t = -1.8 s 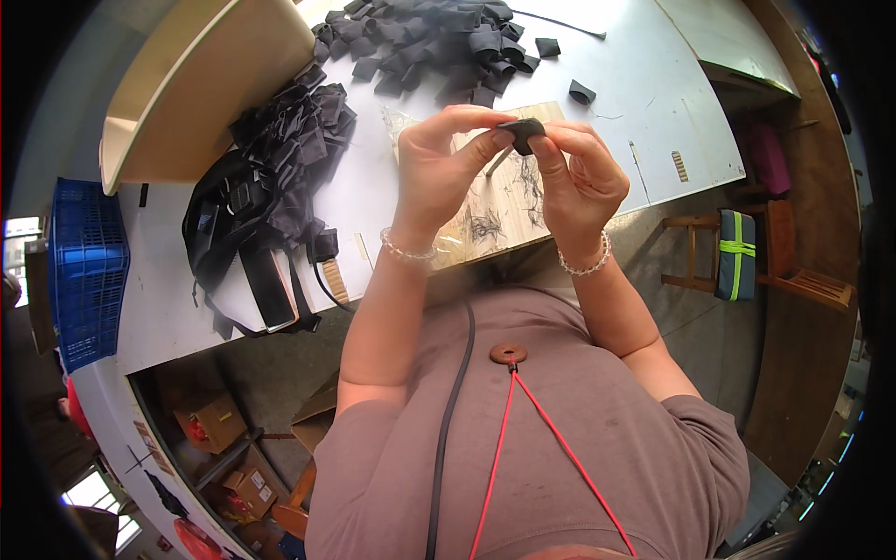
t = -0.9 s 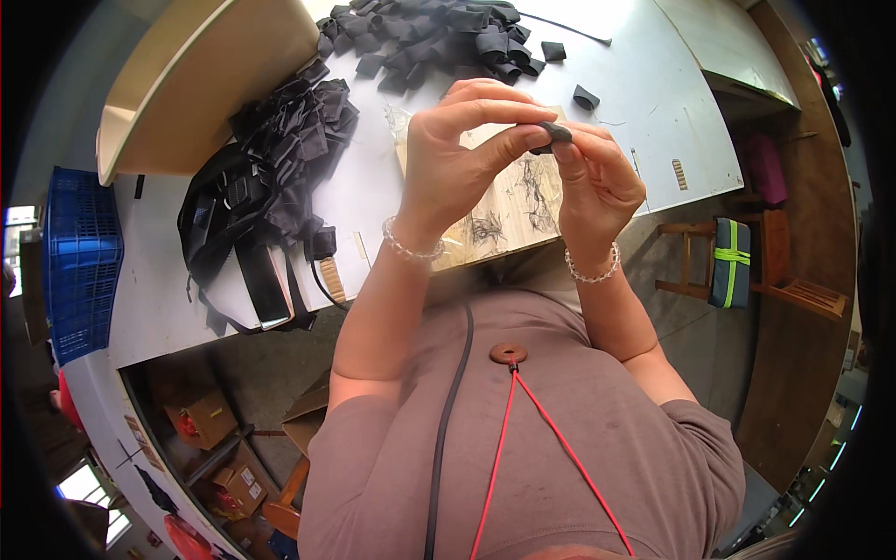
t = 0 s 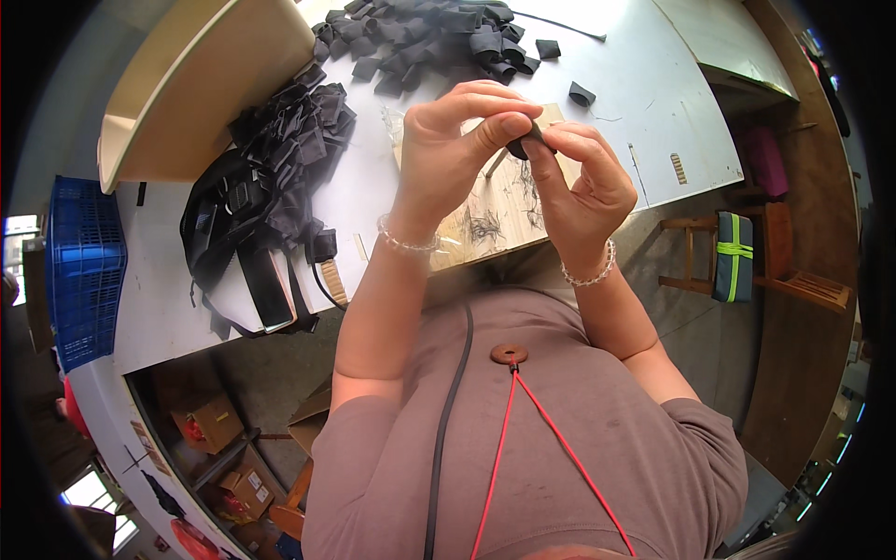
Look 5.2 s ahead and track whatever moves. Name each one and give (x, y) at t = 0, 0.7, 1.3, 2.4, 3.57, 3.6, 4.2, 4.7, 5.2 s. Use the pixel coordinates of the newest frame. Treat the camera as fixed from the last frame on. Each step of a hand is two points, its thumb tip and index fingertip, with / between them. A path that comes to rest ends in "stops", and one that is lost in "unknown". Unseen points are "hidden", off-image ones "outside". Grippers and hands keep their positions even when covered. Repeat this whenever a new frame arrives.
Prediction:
small black fabric piece: (525, 141) (500, 123) (498, 127) (512, 137) (531, 132) (532, 132) (538, 136) (535, 136) (517, 135)
left hand: (530, 129)/(531, 110) (470, 101)/(481, 92) (465, 110)/(470, 96) (497, 129)/(487, 104) (514, 134)/(509, 115) (517, 135)/(512, 114) (532, 135)/(524, 118) (538, 134)/(530, 117) (513, 129)/(508, 118)
right hand: (527, 145)/(541, 135) (507, 151)/(519, 133) (520, 147)/(527, 146) (564, 129)/(544, 118) (547, 130)/(552, 114) (550, 131)/(554, 115) (562, 137)/(556, 125) (556, 142)/(544, 130) (541, 148)/(539, 136)

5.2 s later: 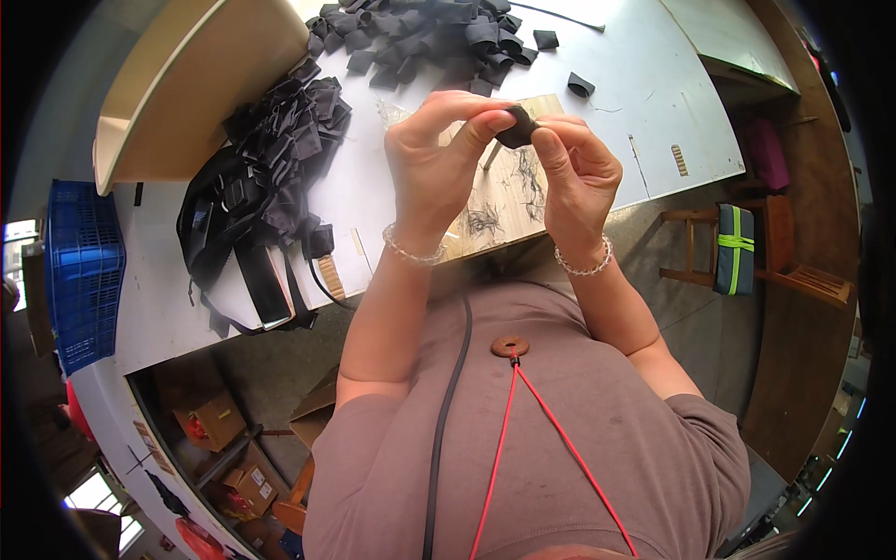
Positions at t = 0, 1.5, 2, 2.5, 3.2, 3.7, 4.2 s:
small black fabric piece: (515, 126) (530, 132) (514, 123) (501, 127) (528, 115) (536, 131) (533, 87)
left hand: (510, 121)/(506, 109) (537, 126)/(536, 105) (499, 111)/(496, 94) (473, 119)/(469, 95) (510, 117)/(503, 88) (526, 131)/(526, 106) (519, 86)/(506, 71)
right hand: (539, 140)/(537, 128) (550, 142)/(540, 135) (532, 120)/(540, 109) (490, 146)/(503, 113) (551, 118)/(550, 100) (554, 140)/(546, 126) (562, 81)/(559, 70)

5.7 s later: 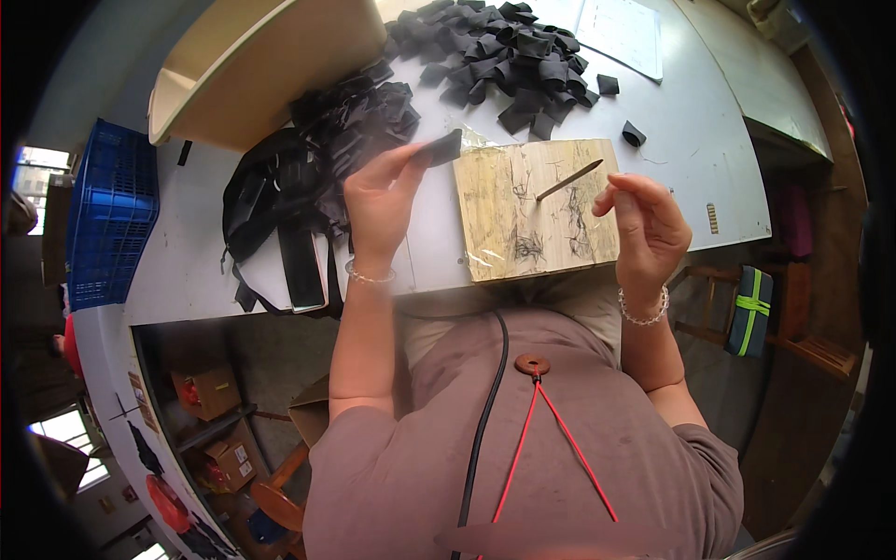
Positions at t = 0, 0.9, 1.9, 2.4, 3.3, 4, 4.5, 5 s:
small black fabric piece: (440, 150) (518, 200) (530, 215) (545, 236) (540, 236) (583, 230) (587, 156) (583, 166)
left hand: (423, 159)/(422, 146) (522, 224)/(505, 192) (522, 221)/(521, 204) (524, 244)/(541, 238) (537, 226)/(546, 218) (553, 224)/(574, 230) (547, 149)/(580, 148) (586, 176)/(590, 147)
right hand: (621, 188)/(615, 169) (532, 224)/(539, 221) (553, 226)/(551, 220) (560, 225)/(554, 230) (552, 239)/(558, 228) (604, 211)/(597, 189) (622, 168)/(614, 148) (606, 173)/(599, 153)

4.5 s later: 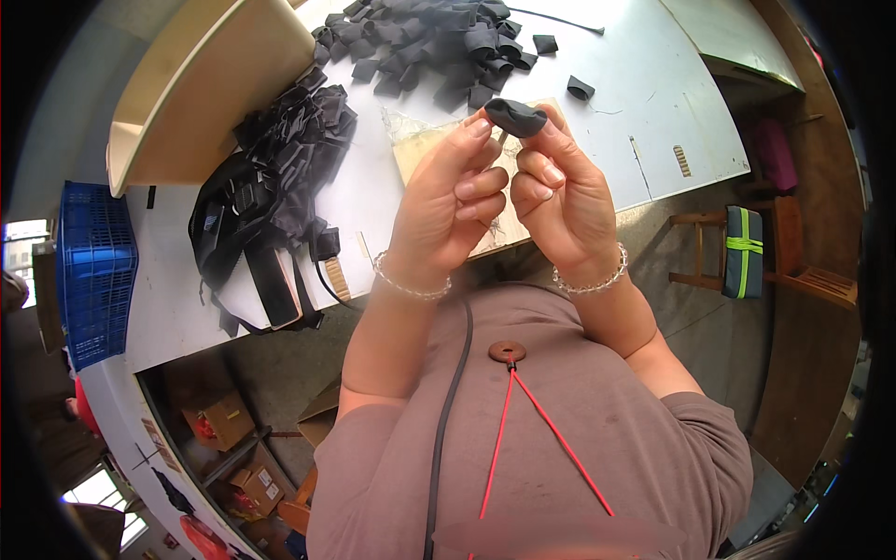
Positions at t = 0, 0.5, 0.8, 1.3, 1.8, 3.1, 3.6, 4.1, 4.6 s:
small black fabric piece: (514, 118) (516, 129) (528, 129) (515, 130) (528, 137) (498, 123) (491, 132) (478, 116) (488, 124)
left hand: (467, 120)/(505, 111) (517, 139)/(516, 108) (522, 135)/(515, 113) (510, 137)/(507, 116) (524, 138)/(519, 108) (481, 113)/(494, 96) (477, 125)/(488, 105) (488, 123)/(483, 115) (496, 133)/(489, 115)
right hand: (556, 123)/(544, 104) (544, 132)/(533, 113) (553, 125)/(540, 91) (514, 148)/(529, 105) (518, 152)/(532, 135) (505, 139)/(517, 120) (508, 133)/(515, 119) (497, 129)/(513, 121) (504, 133)/(513, 112)

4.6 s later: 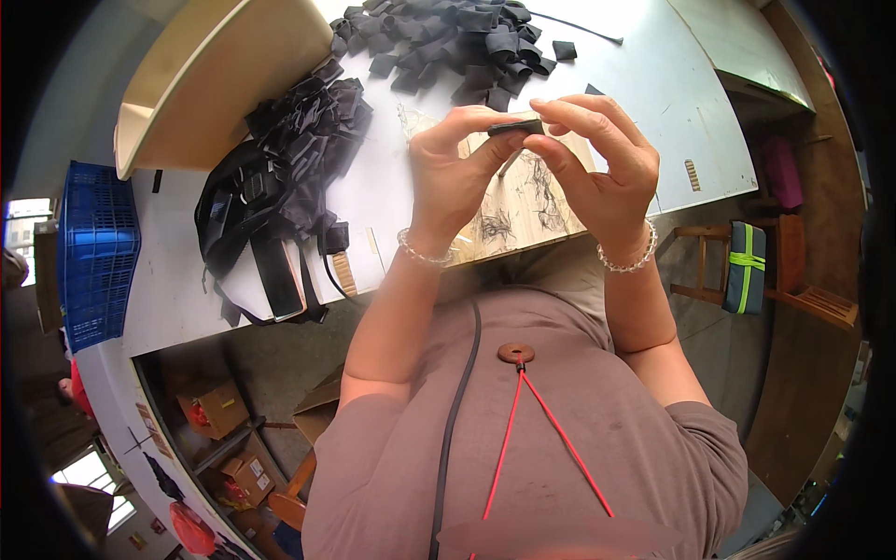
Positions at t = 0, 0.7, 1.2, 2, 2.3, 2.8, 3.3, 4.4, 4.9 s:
small black fabric piece: (515, 127) (534, 123) (555, 133) (540, 141) (538, 141) (558, 134) (563, 125) (541, 129) (435, 63)
left hand: (522, 136)/(516, 118) (539, 129)/(530, 108) (557, 147)/(548, 123) (536, 141)/(531, 117) (527, 131)/(531, 115) (556, 135)/(553, 120) (558, 133)/(547, 117) (529, 127)/(527, 112) (417, 65)/(407, 52)
right hand: (532, 138)/(543, 118) (556, 122)/(562, 111) (571, 133)/(569, 116) (548, 146)/(550, 129) (544, 146)/(550, 130) (561, 143)/(568, 134) (566, 135)/(564, 127) (546, 136)/(548, 121) (599, 187)/(596, 174)

